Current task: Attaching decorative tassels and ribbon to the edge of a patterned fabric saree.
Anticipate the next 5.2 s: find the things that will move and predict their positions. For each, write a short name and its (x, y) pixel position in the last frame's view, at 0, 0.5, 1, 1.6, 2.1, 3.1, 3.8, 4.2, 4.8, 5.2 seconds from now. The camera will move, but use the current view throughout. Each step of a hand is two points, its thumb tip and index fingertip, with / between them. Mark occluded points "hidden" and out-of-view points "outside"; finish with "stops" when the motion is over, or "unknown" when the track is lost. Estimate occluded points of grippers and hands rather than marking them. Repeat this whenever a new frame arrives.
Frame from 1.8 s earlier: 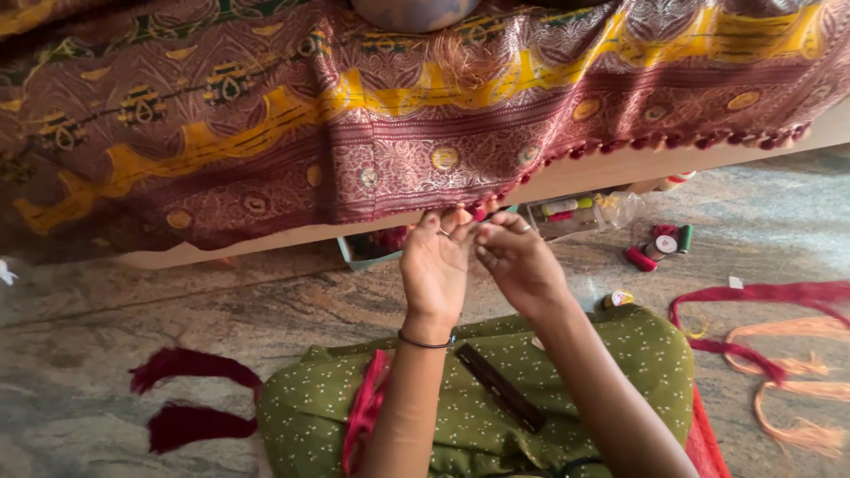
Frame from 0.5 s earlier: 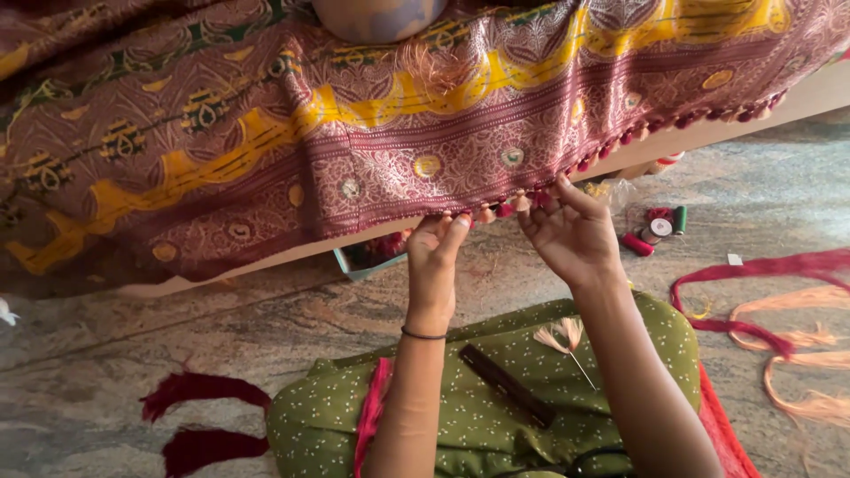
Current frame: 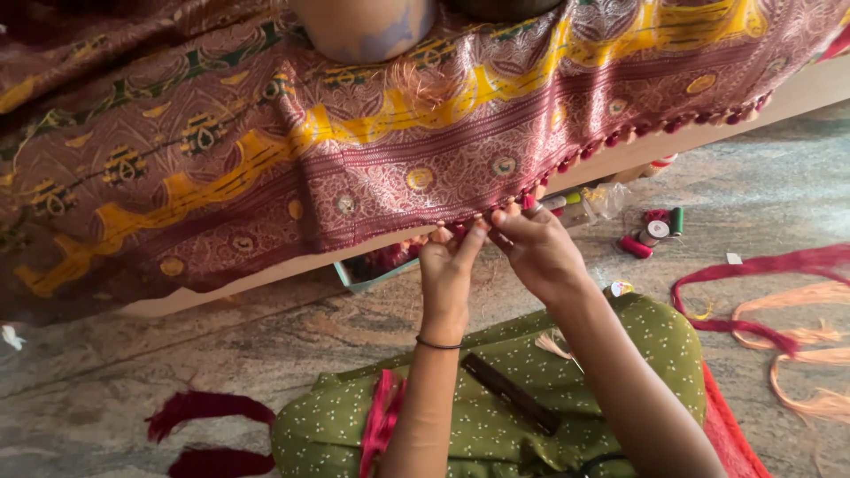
red thread bundle on a needle: (381, 417) (381, 417) (381, 417) (381, 417) (445, 416) (487, 264) (489, 271) (480, 273) (488, 268) (494, 264)
peach thread bundle on a needle: (552, 345) (552, 345) (582, 351) (457, 420) (489, 417) stops
maroon and yellow patterned saree: (392, 133) (406, 145) (309, 247) (309, 247) (309, 247) (396, 133) (413, 132) (414, 127) stops
left hand: (478, 228)/(468, 230) (408, 264)/(461, 241) (492, 284)/(499, 275) (316, 452)/(313, 440) (437, 308)/(436, 296) (453, 220)/(447, 249) (462, 219)/(474, 216) (461, 215)/(477, 217) (460, 218)/(472, 220) (458, 220)/(462, 239)
right hand: (502, 216)/(503, 198) (567, 317)/(569, 314) (597, 384)/(591, 375) outside/(443, 462) outside (476, 236)/(475, 227) (475, 230)/(474, 226) (475, 231)/(469, 223) (484, 234)/(482, 227) (483, 234)/(481, 228)

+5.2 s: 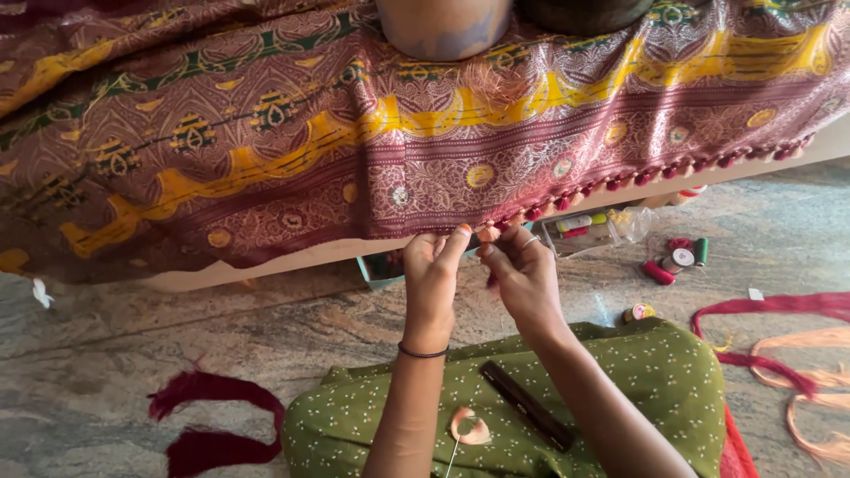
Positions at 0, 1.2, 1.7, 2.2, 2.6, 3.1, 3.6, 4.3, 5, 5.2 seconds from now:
red thread bundle on a needle: (491, 278) (497, 286) (494, 258) (486, 273) (490, 277) (504, 175) (517, 174) (477, 266) (481, 268) (459, 282)
left hand: (460, 230)/(463, 249) (483, 234)/(487, 216) (481, 227)/(497, 211) (476, 226)/(494, 223) (475, 234)/(495, 224) (475, 237)/(498, 227) (489, 236)/(495, 225) (475, 230)/(455, 240) (466, 251)/(457, 231) (474, 229)/(488, 237)
right hand: (484, 246)/(483, 240) (488, 209)/(485, 196) (494, 192)/(493, 184) (485, 194)/(486, 189) (496, 170)/(498, 169) (558, 20)/(557, 26) (604, 14)/(598, 19) (476, 321)/(475, 323) (482, 242)/(473, 236) (477, 249)/(471, 239)

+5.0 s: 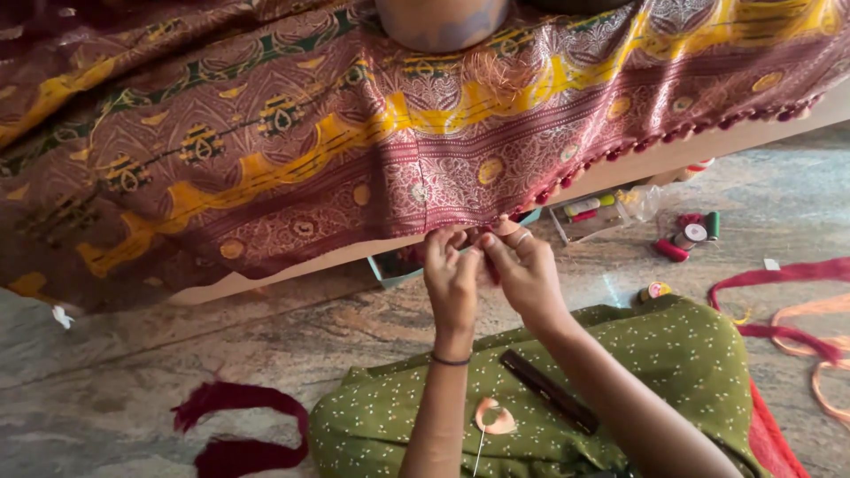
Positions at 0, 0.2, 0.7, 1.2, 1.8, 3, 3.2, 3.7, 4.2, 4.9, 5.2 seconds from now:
red thread bundle on a needle: (486, 263) (464, 279) (468, 268) (472, 256) (477, 265) (479, 253) (478, 266) (486, 253) (489, 276) (488, 275) (485, 252)
dark brown comb: (549, 392) (549, 392) (549, 392) (549, 392) (544, 304) (572, 265) (575, 266) (570, 327) (549, 398) stops
left hand: (470, 248)/(459, 228) (476, 225)/(491, 232) (482, 249)/(473, 234) (468, 225)/(480, 241) (466, 226)/(481, 229) (471, 224)/(479, 220) (470, 223)/(480, 230) (477, 227)/(492, 236) (484, 247)/(495, 251) (476, 230)/(485, 238) (483, 231)/(488, 232)
right hand: (485, 238)/(475, 233) (480, 246)/(474, 236) (478, 228)/(470, 230) (491, 262)/(488, 240) (542, 304)/(521, 278) (528, 240)/(507, 237) (532, 246)/(507, 242) (538, 307)/(545, 311) (492, 228)/(483, 229) (481, 245)/(475, 247) (519, 257)/(496, 245)

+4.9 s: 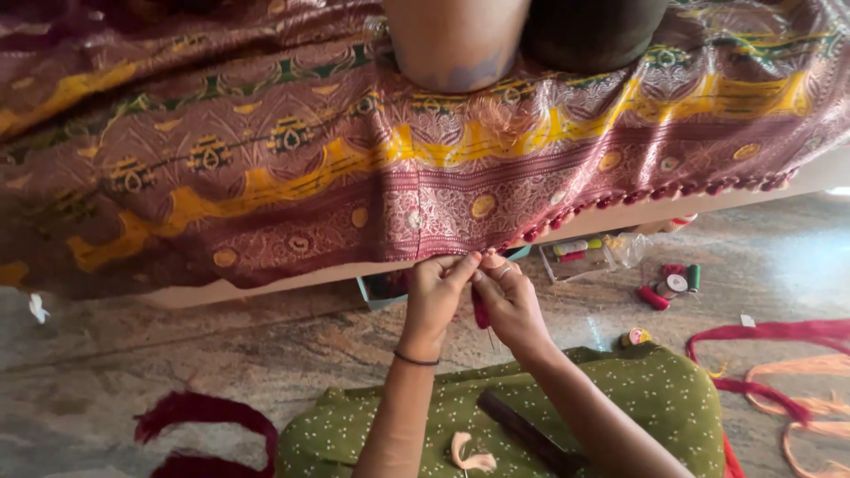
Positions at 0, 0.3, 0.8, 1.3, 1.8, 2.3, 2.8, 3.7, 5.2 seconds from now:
red thread bundle on a needle: (481, 303) (480, 279) (476, 292) (476, 293) (472, 288) (470, 289) (473, 291) (469, 282) (481, 280)
maroon and yellow patterned saree: (425, 159) (428, 153) (434, 152) (430, 154) (430, 151) (427, 156) (429, 154) (423, 155) (455, 148)
right hand: (476, 272)/(470, 273) (513, 287)/(491, 273) (583, 96)/(597, 60) (626, 99)/(625, 67) (581, 114)/(583, 109) (561, 102)/(564, 98) (591, 126)/(593, 111) (570, 101)/(578, 69) unknown

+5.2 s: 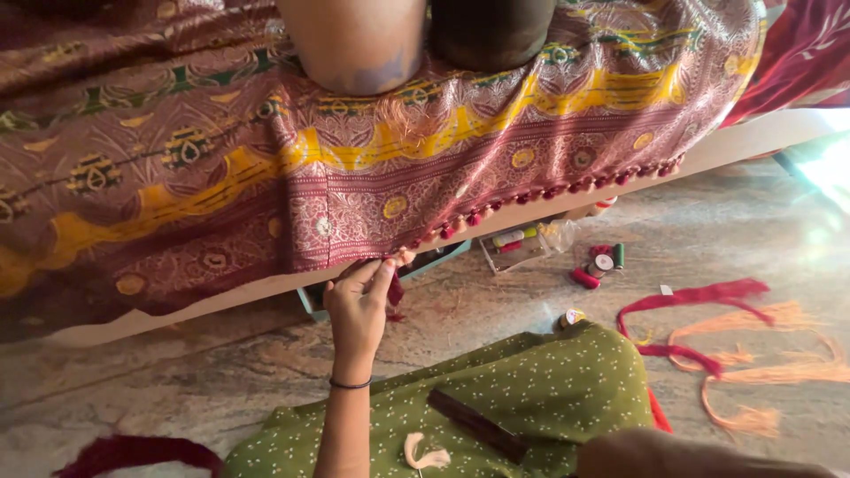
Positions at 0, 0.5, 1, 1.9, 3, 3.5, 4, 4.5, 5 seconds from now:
red thread bundle on a needle: (394, 289) (400, 294) (393, 293) (385, 298) (378, 298) (384, 304) (382, 304) stops
maroon and yellow patterned saree: (352, 162) (362, 165) (349, 167) (328, 178) (321, 176) (323, 173) (314, 176) (324, 178) (310, 172)
thin gold thread strand: hidden hidden hidden (504, 424) (379, 275) (389, 264) (349, 268) (383, 276) (345, 268)
left hand: (389, 263)/(392, 261) (392, 262)/(397, 257) (383, 264)/(388, 258) (380, 265)/(385, 265) (369, 275)/(381, 273) (380, 273)/(385, 275) (372, 274)/(372, 272) (376, 281)/(385, 281) (362, 277)/(359, 272)

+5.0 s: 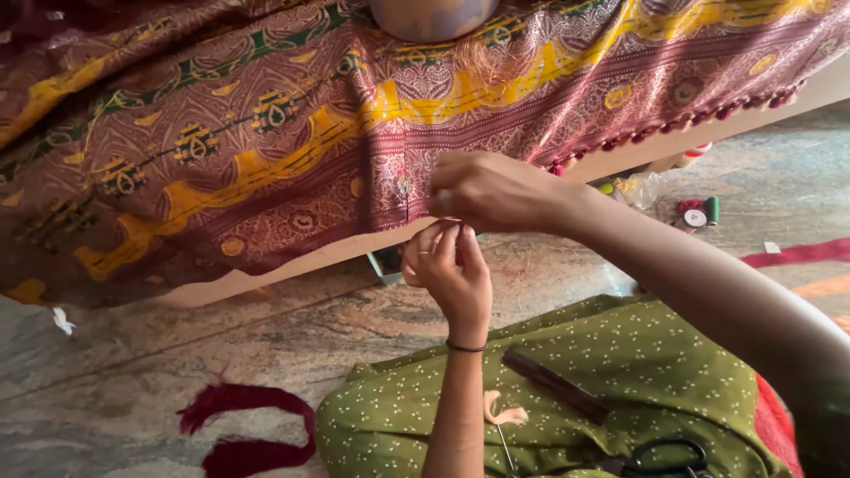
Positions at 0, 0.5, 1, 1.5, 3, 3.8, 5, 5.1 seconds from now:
red thread bundle on a needle: (478, 260) (476, 263) (475, 263) (474, 264) (506, 267) (491, 261) stops
maroon and yellow patterned saree: (414, 122) (412, 126) (413, 128) (401, 134) (425, 129) stops
thin gold thread strand: (452, 220) (474, 226) (466, 227) (465, 230) (493, 232) (488, 227) (500, 235) (500, 239)
left hand: (468, 229)/(463, 225) (466, 233)/(468, 229) (468, 236)/(463, 230) (462, 237)/(464, 233) (478, 233)/(486, 224) (473, 235)/(479, 227) (480, 230)/(486, 225) (482, 229)/(486, 228)
right hand: (442, 218)/(444, 212) (480, 233)/(476, 220) (495, 229)/(467, 226) (482, 231)/(475, 224) (508, 237)/(506, 226) (500, 236)/(499, 221) (519, 237)/(510, 238) (519, 246)/(513, 250)

